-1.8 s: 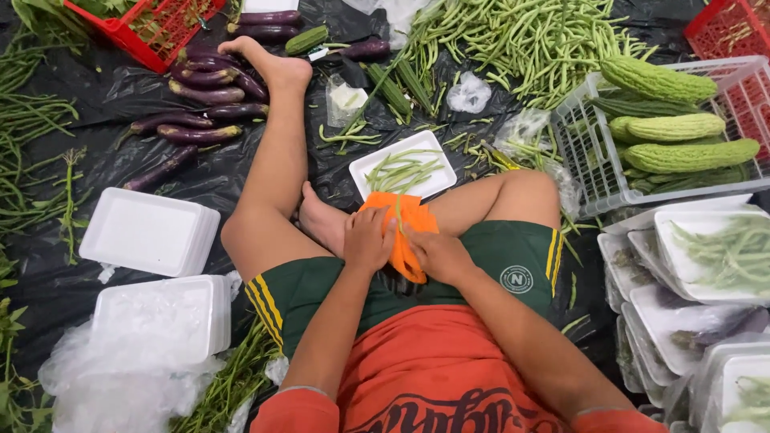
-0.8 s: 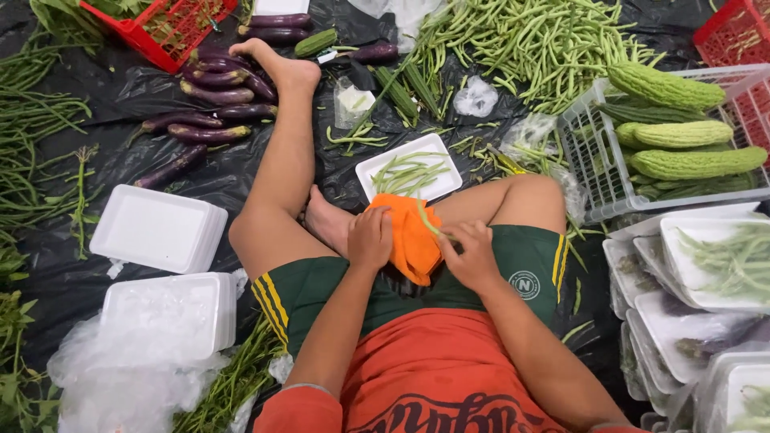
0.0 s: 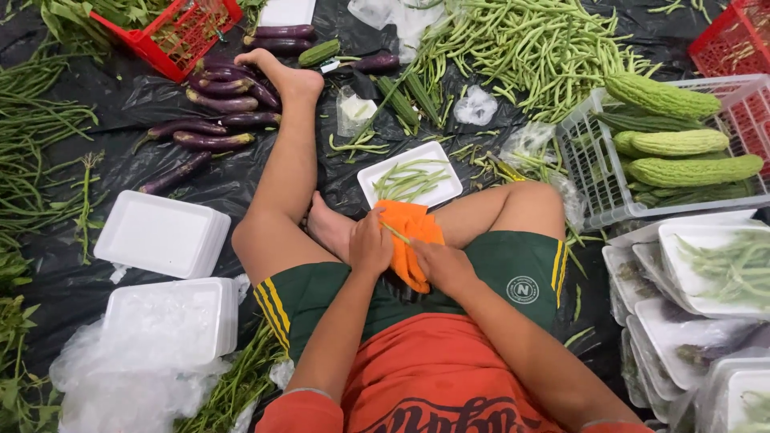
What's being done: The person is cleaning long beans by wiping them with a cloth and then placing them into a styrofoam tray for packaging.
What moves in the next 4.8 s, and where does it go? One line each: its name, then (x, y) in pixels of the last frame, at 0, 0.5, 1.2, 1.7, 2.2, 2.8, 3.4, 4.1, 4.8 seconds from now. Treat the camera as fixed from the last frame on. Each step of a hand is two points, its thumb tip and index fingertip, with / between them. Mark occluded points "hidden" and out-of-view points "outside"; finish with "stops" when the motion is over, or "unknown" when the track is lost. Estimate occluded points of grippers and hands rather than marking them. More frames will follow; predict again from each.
green long bean: (397, 233) (412, 251) (410, 219) (401, 243) (442, 233) (403, 236) (407, 257) (398, 228) (421, 241)
right hand: (420, 258)/(415, 241) (427, 263)/(426, 258) (423, 243)/(420, 226) (417, 266)/(410, 248) (452, 243)/(444, 232) (418, 257)/(412, 241) (425, 268)/(419, 262) (418, 255)/(410, 239) (447, 243)/(437, 241)

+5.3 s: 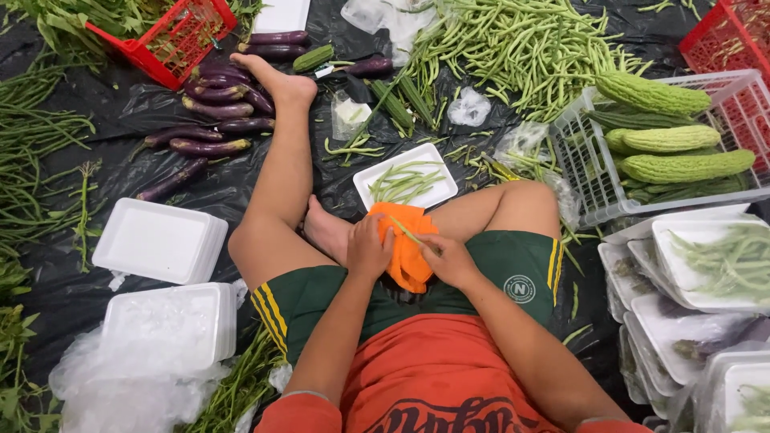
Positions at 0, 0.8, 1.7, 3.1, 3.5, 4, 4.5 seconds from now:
green long bean: (408, 233) (421, 253) (418, 237) (432, 228) (408, 254) (430, 195) (418, 191)
left hand: (231, 59)/(253, 45) (231, 61)/(252, 52) (230, 60)/(249, 51) (232, 62)/(252, 51) (231, 61)/(250, 51) (232, 58)/(256, 43) (226, 57)/(236, 55)
right hand: (424, 251)/(418, 240) (444, 253)/(433, 247) (427, 243)/(422, 236) (432, 236)/(430, 233) (421, 270)/(418, 262) (436, 199)/(433, 192) (445, 173)/(444, 161)

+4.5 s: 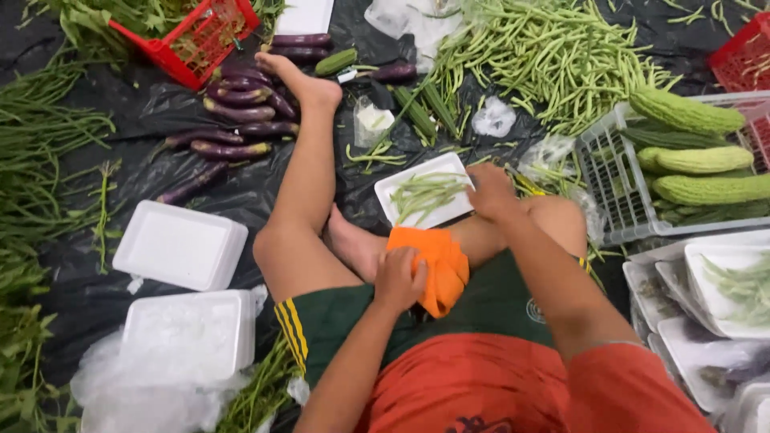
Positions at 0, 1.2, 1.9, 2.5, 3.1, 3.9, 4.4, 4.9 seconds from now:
orange cloth: (436, 265) (448, 273) (444, 269) (441, 269) (444, 269) (440, 272) (413, 274) (423, 271)
green long bean: hidden hidden (553, 140) (509, 174) (534, 203) (523, 207) (420, 252) (400, 261)
left hand: (255, 62)/(262, 58) (280, 65)/(285, 71) (273, 61)/(278, 65) (276, 78)/(281, 70) (276, 67)/(279, 68) stops
right hand: (468, 186)/(467, 173) (528, 113)/(542, 99) (555, 154)/(554, 146) (511, 203)/(517, 188) (543, 212)/(530, 207) (506, 243)/(501, 240) (439, 278)/(431, 273) (420, 283)/(424, 290)

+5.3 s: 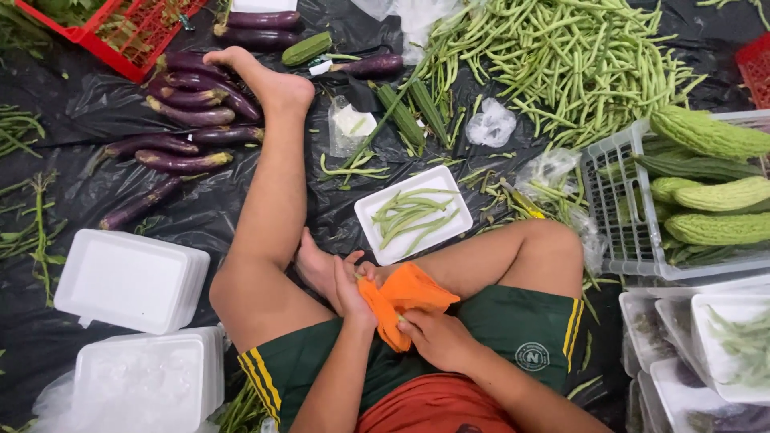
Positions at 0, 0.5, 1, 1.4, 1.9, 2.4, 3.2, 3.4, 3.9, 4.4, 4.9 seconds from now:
orange cloth: (401, 300) (397, 285) (397, 277) (394, 280) (398, 304) (410, 316) (402, 313) (401, 297) (404, 272) (404, 283) (371, 263)
green long bean: (383, 301) (455, 296) (371, 263) (361, 256) (398, 268) (416, 282) (479, 232) (530, 194) (379, 258) (377, 278) (406, 331)
left hand: (207, 61)/(225, 50) (206, 59)/(224, 48) (201, 59)/(218, 42) (198, 53)/(221, 39) (192, 49)/(216, 36) (193, 47)/(222, 41) (210, 62)/(221, 47) (211, 69)/(222, 50) (196, 54)/(223, 41) (195, 54)/(220, 43) (192, 54)/(218, 43)
right hand: (406, 328)/(404, 325) (479, 325)/(465, 333) (388, 303)/(378, 278) (388, 317)/(385, 305) (409, 276)/(415, 247) (435, 275)/(429, 276) (531, 241)/(523, 232) (558, 231)/(554, 226) (405, 294)/(401, 289) (405, 315)/(400, 315) (436, 351)/(431, 351)

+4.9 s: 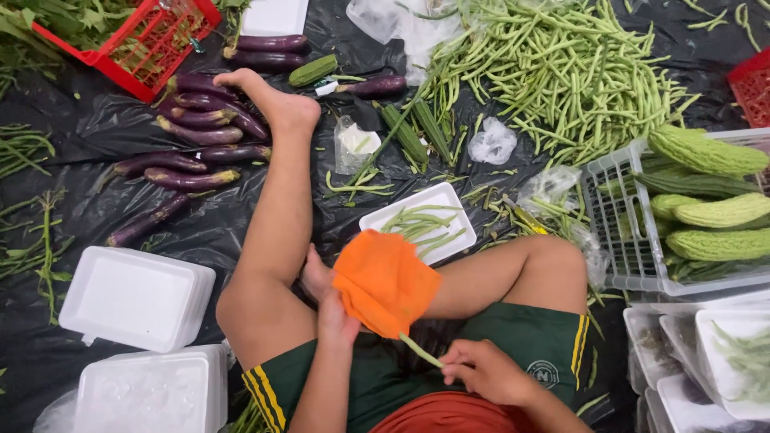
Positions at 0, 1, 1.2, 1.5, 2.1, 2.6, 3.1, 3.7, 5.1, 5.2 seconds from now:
orange cloth: (384, 281) (400, 286) (397, 283) (405, 280) (399, 272) (402, 274) (400, 272) (404, 269) (411, 270) (414, 272)
green long bean: (420, 350) (361, 278) (358, 280) (376, 275) (376, 272) (377, 276) (377, 273) (413, 287) (431, 261) (445, 258)
left hand: (217, 82)/(238, 72) (204, 76)/(229, 57) (195, 76)/(226, 61) (205, 73)/(233, 59) (208, 75)/(237, 62) (208, 79)/(239, 62) (207, 81)/(240, 62) (204, 74)/(237, 45) (202, 77)/(235, 56) (203, 77)/(236, 56)
right hand: (451, 370)/(447, 371) (410, 314)/(402, 311) (417, 319)/(409, 313) (431, 328)/(429, 326) (426, 329)/(424, 322) (428, 331)/(422, 320) (427, 320)/(415, 305) (423, 307)/(418, 299) (433, 292)/(434, 278) (442, 289)/(443, 271)

